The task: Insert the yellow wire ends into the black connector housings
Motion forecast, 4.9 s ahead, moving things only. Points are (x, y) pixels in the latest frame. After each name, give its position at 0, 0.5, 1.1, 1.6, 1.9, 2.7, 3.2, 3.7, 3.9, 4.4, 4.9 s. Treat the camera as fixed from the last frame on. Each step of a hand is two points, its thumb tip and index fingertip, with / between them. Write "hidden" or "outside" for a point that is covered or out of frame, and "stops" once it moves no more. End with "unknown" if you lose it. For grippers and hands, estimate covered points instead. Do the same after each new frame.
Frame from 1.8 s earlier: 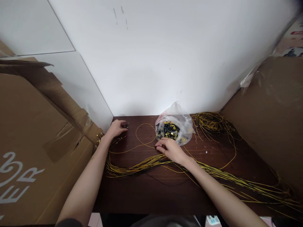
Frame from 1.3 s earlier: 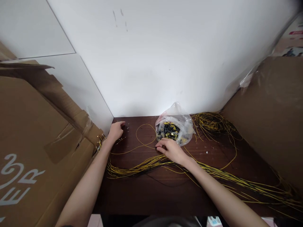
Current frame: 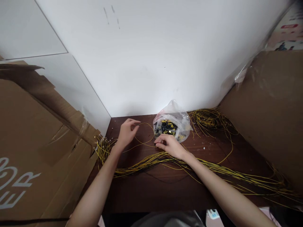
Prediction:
small black connector housing: (139, 124) (159, 133) (159, 135) (159, 137) (160, 139) (153, 134) (118, 121) (118, 120) (128, 122) (133, 127) (134, 128)
single yellow wire: (142, 144) (135, 139) (133, 139) (132, 138) (133, 138) (133, 129) (174, 105) (226, 73) (210, 89) (189, 111) (176, 117)
left hand: (138, 126)/(140, 123) (161, 136)/(159, 133) (159, 137)/(161, 133) (159, 138)/(162, 137) (160, 141)/(166, 135) (154, 137)/(154, 131) (121, 122)/(118, 119) (123, 120)/(119, 118) (134, 121)/(130, 121) (138, 126)/(136, 125) (138, 127)/(137, 126)
right hand: (156, 144)/(155, 144) (161, 134)/(160, 132) (160, 136)/(160, 135) (160, 139)/(159, 138) (161, 140)/(161, 141) (158, 140)/(156, 145) (194, 92)/(187, 100) unknown

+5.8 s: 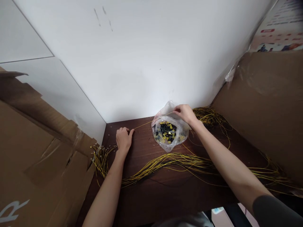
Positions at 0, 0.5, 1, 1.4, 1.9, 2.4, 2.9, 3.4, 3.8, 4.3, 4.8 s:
single yellow wire: (173, 112) (198, 116) (202, 111) (195, 112) stops
left hand: (133, 129)/(129, 132) (132, 129)/(129, 131) (132, 129)/(128, 131) (132, 129)/(128, 132) (132, 128)/(128, 132) (133, 129)/(128, 130) (123, 136)/(125, 135) unknown

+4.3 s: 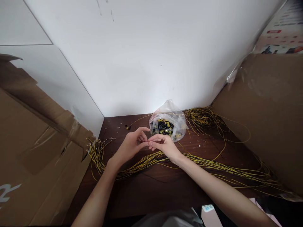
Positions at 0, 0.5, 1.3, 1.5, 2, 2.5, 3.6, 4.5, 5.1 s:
single yellow wire: hidden hidden hidden hidden (121, 144) (128, 144) (125, 130) (121, 154) (123, 149)
left hand: (150, 143)/(151, 132) (140, 146)/(142, 137) (110, 138)/(111, 133) (113, 137)/(114, 131) (124, 143)/(128, 134) (129, 146)/(131, 145) (112, 133)/(117, 134) (109, 129)/(116, 129) (110, 144)/(104, 133)
right hand: (149, 144)/(149, 142) (149, 143)/(149, 143) (149, 143)/(150, 143) (149, 143)/(149, 144) (142, 146)/(142, 144) (130, 143)/(131, 145) (133, 146)/(131, 139) (126, 156)/(128, 154) (130, 153)/(129, 153)

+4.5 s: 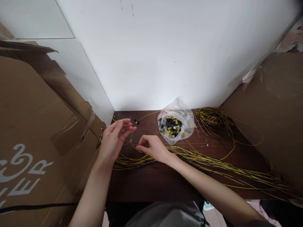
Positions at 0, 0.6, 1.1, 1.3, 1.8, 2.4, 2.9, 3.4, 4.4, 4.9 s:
single yellow wire: (133, 144) (134, 141) (139, 141) (139, 139) (154, 127) (155, 124) (149, 128) (158, 125) (162, 152) (170, 151)
left hand: (124, 121)/(130, 121) (123, 135)/(117, 125) (135, 140)/(137, 134) (134, 139)/(137, 136) (126, 138)/(128, 137) (124, 137)/(128, 131) (125, 135)/(129, 129) (141, 128)/(143, 131) (141, 131)/(142, 132) (139, 134)/(139, 135)
right hand: (136, 148)/(138, 146) (140, 145)/(139, 145) (142, 144)/(141, 144) (143, 143)/(143, 143) (164, 129)/(166, 132) (161, 126)/(160, 132) (155, 129)/(149, 139) (169, 124)/(166, 132) (145, 127)/(145, 125) (144, 129)/(147, 133)

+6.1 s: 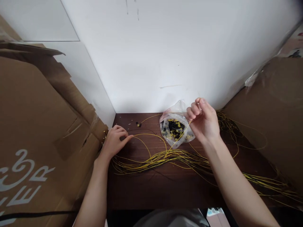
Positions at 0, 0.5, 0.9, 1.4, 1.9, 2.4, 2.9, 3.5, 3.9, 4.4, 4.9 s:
single yellow wire: (182, 133) (176, 131) (159, 139) (151, 139) (159, 133) (158, 146) (153, 134) (162, 142) (158, 138) (161, 128) (163, 133)
left hand: (133, 137)/(128, 141) (152, 142)/(158, 133) (159, 134)/(163, 139) (142, 121)/(146, 123) (163, 135)/(161, 140) (160, 142)/(152, 146) (145, 116)/(145, 126) (162, 140)/(164, 145) (155, 133)/(156, 137) (152, 131)/(153, 131) (163, 141)/(161, 144)
right hand: (201, 99)/(192, 104) (179, 105)/(176, 109) (165, 128)/(161, 127) (158, 153)/(156, 157) (161, 149)/(159, 153) (161, 147)/(160, 151) (161, 146)/(160, 151) (161, 146)/(159, 152) (161, 145)/(160, 150) (160, 145)/(159, 150) (160, 145)/(158, 150)

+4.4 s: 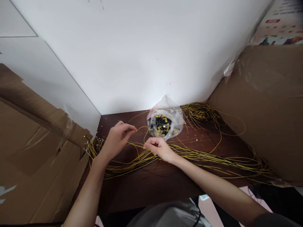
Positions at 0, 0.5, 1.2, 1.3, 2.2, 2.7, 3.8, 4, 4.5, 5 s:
single yellow wire: (144, 127) (147, 132) (116, 120) (118, 119) (141, 109) (144, 123) (170, 158) (199, 124) (206, 162) (179, 131)
left hand: (134, 131)/(136, 131) (147, 139)/(146, 143) (101, 108)/(102, 111) (111, 110)/(111, 113) (85, 104)/(96, 102) (105, 104)/(113, 111) (164, 137)/(160, 117) (146, 159)/(149, 135) (143, 167)/(145, 139) (152, 168)/(153, 140)
right hand: (144, 145)/(144, 150) (144, 144)/(143, 149) (145, 143)/(143, 147) (147, 143)/(143, 138) (200, 115)/(209, 109) (216, 106)/(219, 102) (157, 137)/(154, 139) (173, 120)/(172, 120) (174, 131)/(173, 127) (156, 174)/(151, 146)

